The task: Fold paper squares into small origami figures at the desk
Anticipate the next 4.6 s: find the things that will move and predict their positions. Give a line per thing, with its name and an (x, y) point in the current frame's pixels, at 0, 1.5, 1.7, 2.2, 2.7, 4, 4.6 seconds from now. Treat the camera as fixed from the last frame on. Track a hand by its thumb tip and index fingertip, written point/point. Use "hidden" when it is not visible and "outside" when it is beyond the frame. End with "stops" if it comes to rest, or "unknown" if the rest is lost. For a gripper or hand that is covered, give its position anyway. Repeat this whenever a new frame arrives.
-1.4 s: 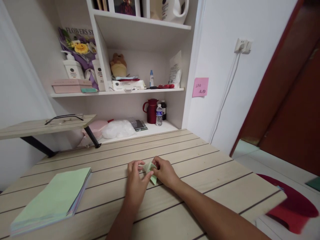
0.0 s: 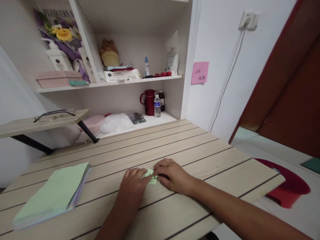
small folded green paper: (151, 177) (148, 179) (148, 179) (146, 180) (147, 180) (153, 152) (154, 187)
left hand: (146, 182)/(154, 180) (132, 193)/(149, 180) (132, 194)/(150, 185) (134, 203)/(151, 188) (137, 198)/(150, 187) (149, 161)/(153, 163) (137, 169)/(145, 169)
right hand: (160, 179)/(153, 178) (158, 184)/(151, 183) (159, 184)/(151, 183) (156, 190)/(151, 189) (150, 184)/(150, 174) (154, 147)/(156, 151) (145, 183)/(152, 179)

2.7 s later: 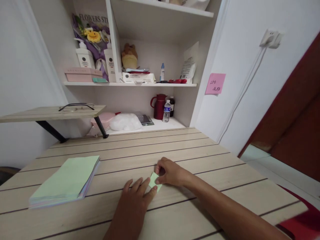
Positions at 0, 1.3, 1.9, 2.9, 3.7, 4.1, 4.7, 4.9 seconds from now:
small folded green paper: (155, 181) (165, 154) (163, 190) (160, 186) (160, 187) (160, 187) stops
left hand: (144, 198)/(158, 190) (161, 163)/(165, 165) (149, 169)/(157, 170) (152, 193)/(156, 189) (154, 186)/(155, 186) (151, 184)/(153, 187) (153, 182)/(154, 185) (156, 182)/(156, 185)
right hand: (157, 186)/(158, 176) (167, 150)/(168, 154) (154, 184)/(161, 181) (167, 194)/(161, 184) (163, 186)/(161, 183) (163, 184)/(161, 183) (163, 186)/(164, 183) (163, 187)/(164, 183)

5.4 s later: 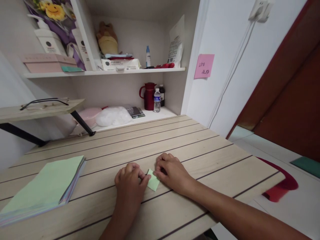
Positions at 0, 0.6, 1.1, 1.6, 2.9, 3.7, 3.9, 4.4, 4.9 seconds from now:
small folded green paper: (153, 181) (152, 180) (153, 182) (153, 182) outside (151, 194) (158, 198) (154, 192) (159, 189)
left hand: (145, 176)/(143, 181) (144, 175)/(142, 178) (143, 174)/(142, 173) (145, 192)/(153, 175) (137, 223)/(146, 224) (151, 185)/(150, 194) (154, 185)/(157, 190) (142, 180)/(147, 180) (153, 198)/(157, 191)
right hand: (156, 172)/(158, 174) (156, 173)/(158, 175) (156, 174)/(150, 174) (155, 174)/(151, 175) outside (183, 173)/(179, 163) (175, 183)/(169, 186) (167, 193)/(159, 197) (165, 196)/(158, 183)

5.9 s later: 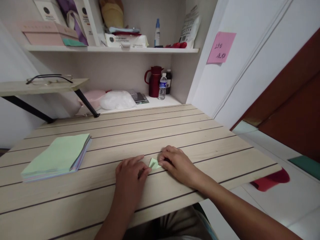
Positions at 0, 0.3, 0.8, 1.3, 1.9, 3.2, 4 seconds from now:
left hand: (146, 169)/(149, 173) (145, 169)/(149, 173) (149, 167)/(149, 172) (146, 167)/(148, 171) (146, 166)/(147, 169) (145, 169)/(151, 165) (134, 177)/(155, 162)
right hand: (160, 161)/(160, 165) (159, 178)/(155, 164) (156, 159)/(157, 162) (157, 168)/(159, 165) (154, 162)/(158, 163) stops

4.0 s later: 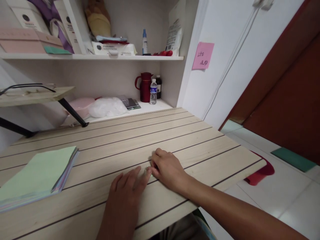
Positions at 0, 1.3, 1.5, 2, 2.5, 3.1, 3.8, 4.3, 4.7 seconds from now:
small folded green paper: (149, 171) (149, 173) (149, 172) (149, 172) (140, 155) (138, 141) (141, 154) (138, 150) (136, 150)
left hand: (128, 191)/(150, 171) (127, 203)/(145, 181) (126, 202)/(146, 181) (126, 206)/(145, 181) (113, 172)/(118, 159) (131, 145)/(131, 141) (137, 148)/(141, 148) (136, 146)/(141, 148) (135, 146)/(141, 149)
right hand: (150, 168)/(154, 168) (154, 196)/(150, 180) (154, 196)/(146, 180) (156, 174)/(151, 163) (143, 162)/(148, 155) (140, 139)/(143, 141) (138, 153)/(137, 153) (137, 139)/(135, 139) (135, 147)/(133, 143)

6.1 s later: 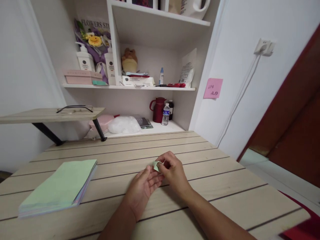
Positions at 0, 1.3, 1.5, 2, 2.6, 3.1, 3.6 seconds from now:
small folded green paper: (157, 166) (149, 166) (152, 167) (153, 169) (146, 162) (150, 162) (152, 169)
left hand: (151, 166)/(157, 168) (149, 166)/(147, 164) (150, 167)/(149, 165) (151, 167)/(150, 168) (148, 163)/(149, 163) (152, 164)/(151, 167) (151, 166)/(156, 176)
right hand: (160, 164)/(157, 165) (151, 169)/(152, 162) (152, 171)/(154, 165) (155, 170)/(155, 171) (160, 157)/(151, 166) (152, 166)/(156, 172) (152, 172)/(157, 179)

